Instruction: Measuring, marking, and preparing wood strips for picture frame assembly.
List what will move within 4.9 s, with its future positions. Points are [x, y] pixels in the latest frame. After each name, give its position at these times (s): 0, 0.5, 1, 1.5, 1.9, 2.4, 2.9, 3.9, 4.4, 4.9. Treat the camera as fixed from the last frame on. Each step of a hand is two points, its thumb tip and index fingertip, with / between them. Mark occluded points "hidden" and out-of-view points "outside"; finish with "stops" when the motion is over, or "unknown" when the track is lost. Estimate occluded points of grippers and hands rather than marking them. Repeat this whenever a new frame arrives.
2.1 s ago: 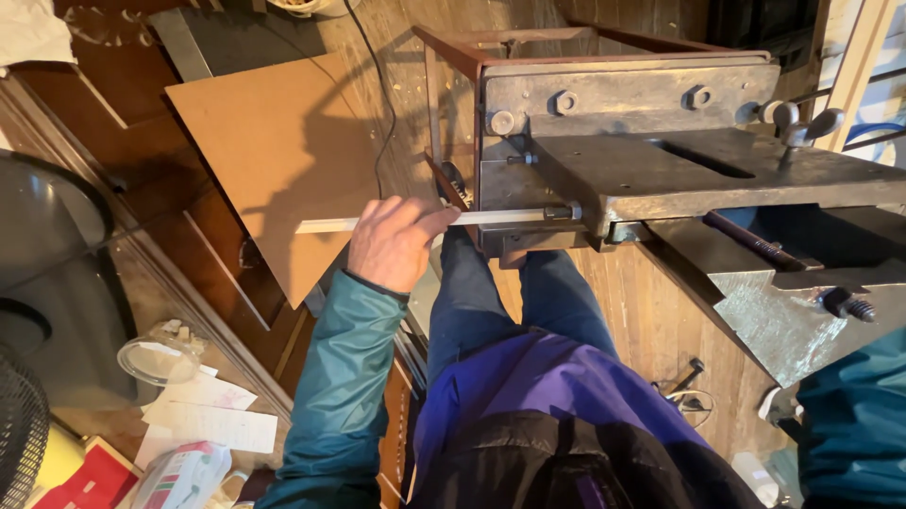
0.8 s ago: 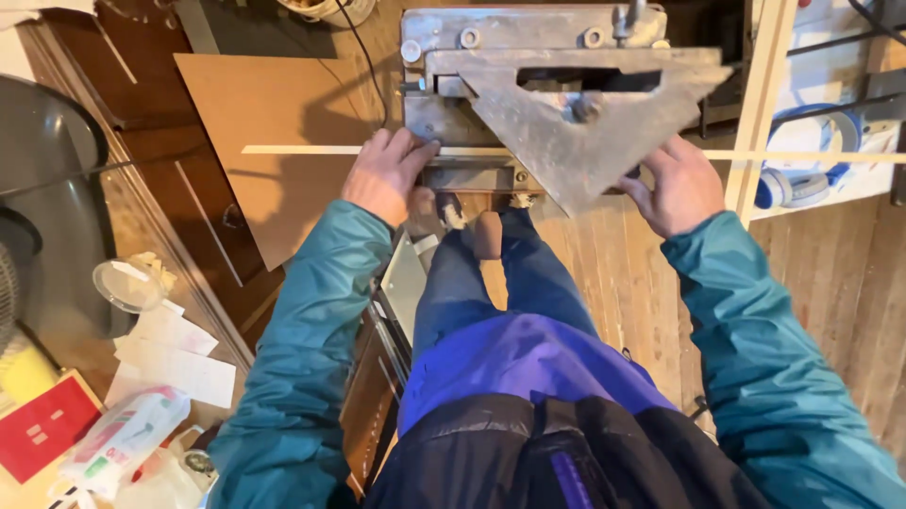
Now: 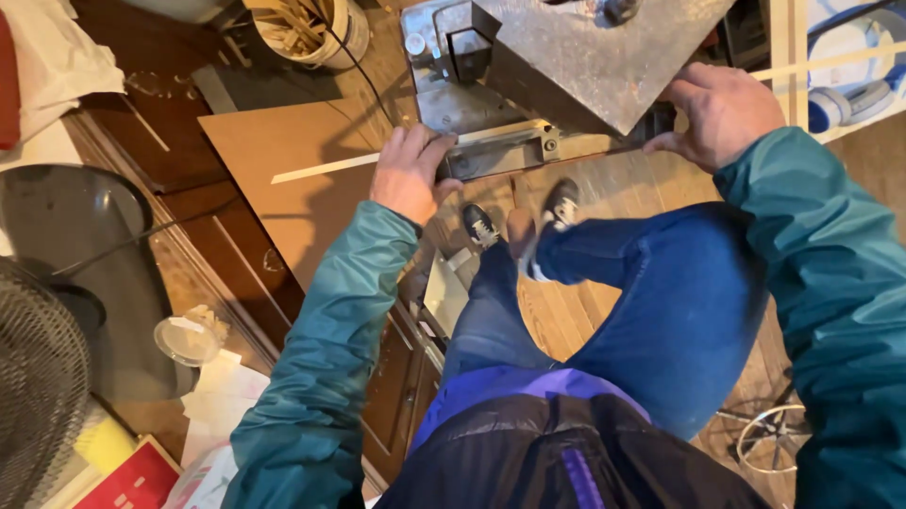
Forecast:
short pale wood strip: [411, 151] [409, 147] [408, 148] [403, 148] [412, 150] [415, 153] [336, 167] [405, 146] stops
left hand: [457, 189]/[450, 137] [459, 187]/[455, 133] [456, 187]/[453, 131] [457, 177]/[454, 126] [463, 177]/[456, 134] [460, 158]/[458, 140] [382, 177]/[399, 157] [464, 156]/[447, 138] [460, 149]/[455, 133] [458, 151]/[455, 133]

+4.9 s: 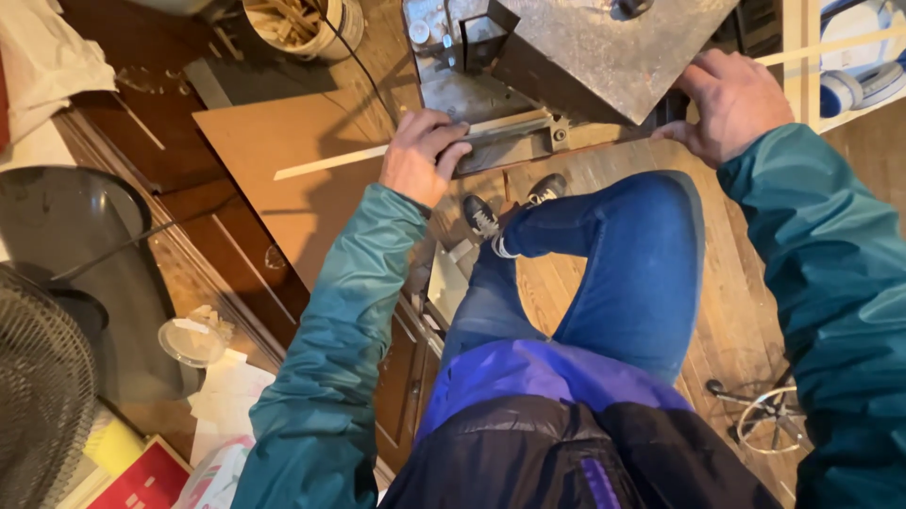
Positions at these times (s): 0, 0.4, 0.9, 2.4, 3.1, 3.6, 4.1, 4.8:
short pale wood strip: [411, 146] [416, 137] [410, 145] [401, 146] [381, 157] [400, 146] [413, 144] [412, 144]
left hand: [465, 147]/[462, 128] [467, 146]/[464, 133] [464, 147]/[461, 127] [427, 143]/[435, 127] [412, 156]/[436, 134] [461, 159]/[451, 130] [468, 150]/[462, 127] [470, 148]/[464, 125]

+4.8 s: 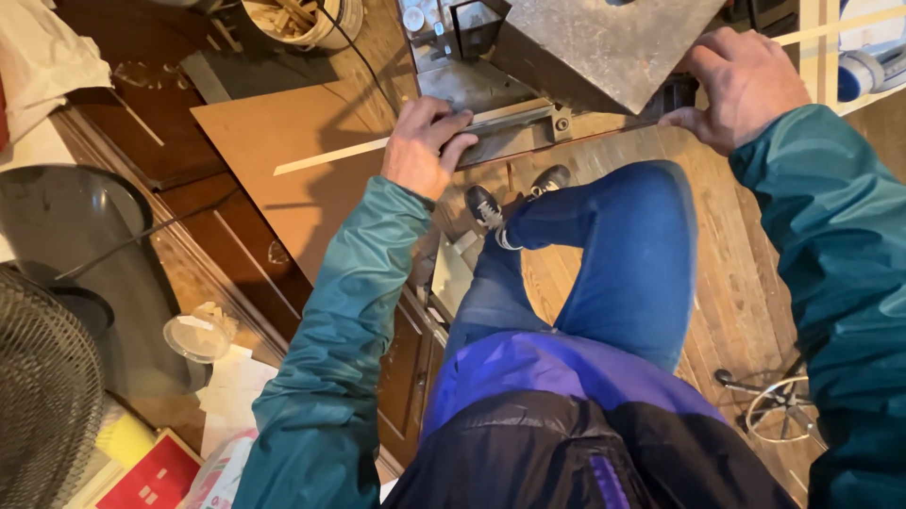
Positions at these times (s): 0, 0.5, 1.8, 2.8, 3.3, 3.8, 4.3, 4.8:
short pale wood strip: [412, 137] [413, 134] [314, 162] [400, 143] [404, 143] [409, 136] stops
long pale wood strip: [790, 38] [797, 42] [790, 45] [791, 49] [792, 44] [788, 42] [787, 38] [808, 32]
left hand: [471, 141]/[465, 117] [471, 139]/[467, 116] [362, 164]/[376, 146] [462, 150]/[444, 127] [462, 146]/[446, 127] [465, 138]/[453, 123] [469, 137]/[459, 122] [466, 137]/[461, 119]
right hand: [670, 120]/[679, 64] [667, 121]/[671, 69] [672, 123]/[678, 58] [668, 128]/[677, 65] [669, 127]/[685, 72] [670, 118]/[667, 73] [640, 95]/[643, 65] [638, 98]/[641, 71]

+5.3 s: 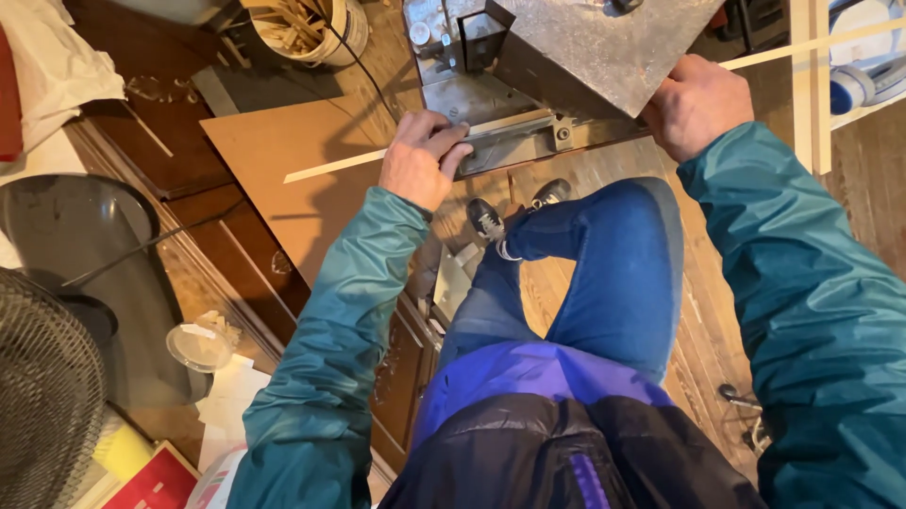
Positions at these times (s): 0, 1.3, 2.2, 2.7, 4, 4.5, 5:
short pale wood strip: [418, 146] [341, 164] [398, 149] [412, 150] [410, 146] [329, 153] [383, 212]
long pale wood strip: [787, 51] [770, 57] [773, 53] [779, 58] [775, 59] [777, 49] [785, 54]
left hand: [468, 149]/[464, 129] [378, 177]/[398, 156] [455, 159]/[438, 136] [464, 153]/[454, 137] [464, 148]/[454, 131] [379, 164]/[397, 145] [417, 218]/[426, 205]
right hand: [643, 102]/[636, 84] [639, 104]/[626, 76] [646, 103]/[630, 78] [628, 115]/[629, 85] [635, 109]/[627, 85] [633, 103]/[626, 69] [627, 112]/[629, 62]

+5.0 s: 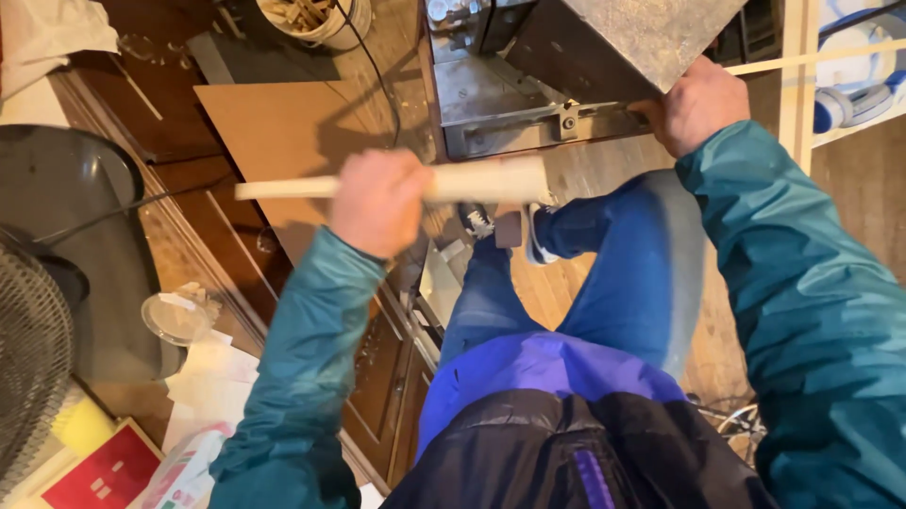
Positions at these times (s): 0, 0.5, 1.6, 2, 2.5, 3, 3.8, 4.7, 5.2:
short pale wood strip: [392, 184] [625, 175] [619, 170] [619, 163] [627, 163] [629, 162] [613, 161] [563, 286] [503, 306]
long pale wood strip: [790, 61] [851, 62] [865, 69] [846, 68] [851, 68] [843, 64] [857, 72] [887, 212] [738, 246]
left hand: [425, 193]/[436, 180] [619, 172]/[632, 131] [630, 138]/[621, 109] [635, 133]/[622, 113] [643, 134]/[623, 107] [642, 132]/[625, 111] [632, 131]/[618, 104] [600, 286]/[603, 270] [531, 309]/[525, 303]
right hand: [635, 107]/[641, 58] [648, 116]/[641, 78] [659, 136]/[641, 100] [645, 119]/[634, 98] [644, 111]/[636, 94] [641, 111]/[631, 93] [682, 98]/[672, 78] [667, 267]/[664, 244] [710, 262]/[726, 240]

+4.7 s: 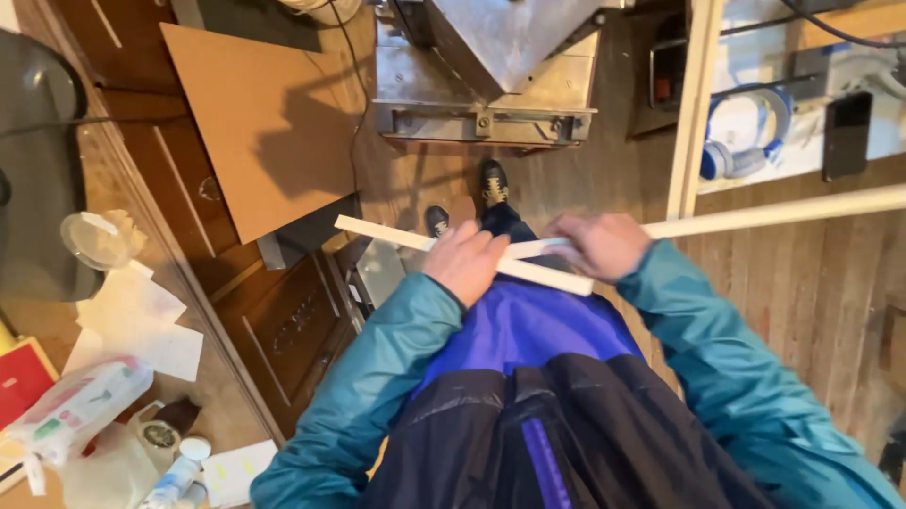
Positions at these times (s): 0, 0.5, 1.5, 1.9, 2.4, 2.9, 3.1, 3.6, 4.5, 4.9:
short pale wood strip: [462, 253] [413, 270] [307, 244] [331, 249] [528, 177] [533, 181] [479, 202] [476, 252] [425, 242] [428, 235]
long pale wood strip: [722, 222] [616, 242] [295, 227] [406, 225] [378, 236] [470, 272] [475, 271] [450, 264] [477, 295] [479, 290]
left hand: [493, 257]/[500, 244] [438, 276]/[434, 271] [333, 224]/[357, 209] [348, 229]/[363, 199] [359, 243]/[384, 201] [442, 256]/[450, 262] [456, 261]/[461, 270] [327, 203]/[267, 170] [352, 200]/[324, 174] [360, 191]/[335, 170]
right hand: [553, 249]/[557, 232] [589, 251]/[609, 237] [458, 250]/[453, 230] [418, 274]/[417, 241] [586, 264]/[577, 252] [590, 242]/[593, 232] [545, 265]/[543, 257] [528, 297]/[533, 287] [475, 281]/[477, 277] [477, 277]/[478, 274]

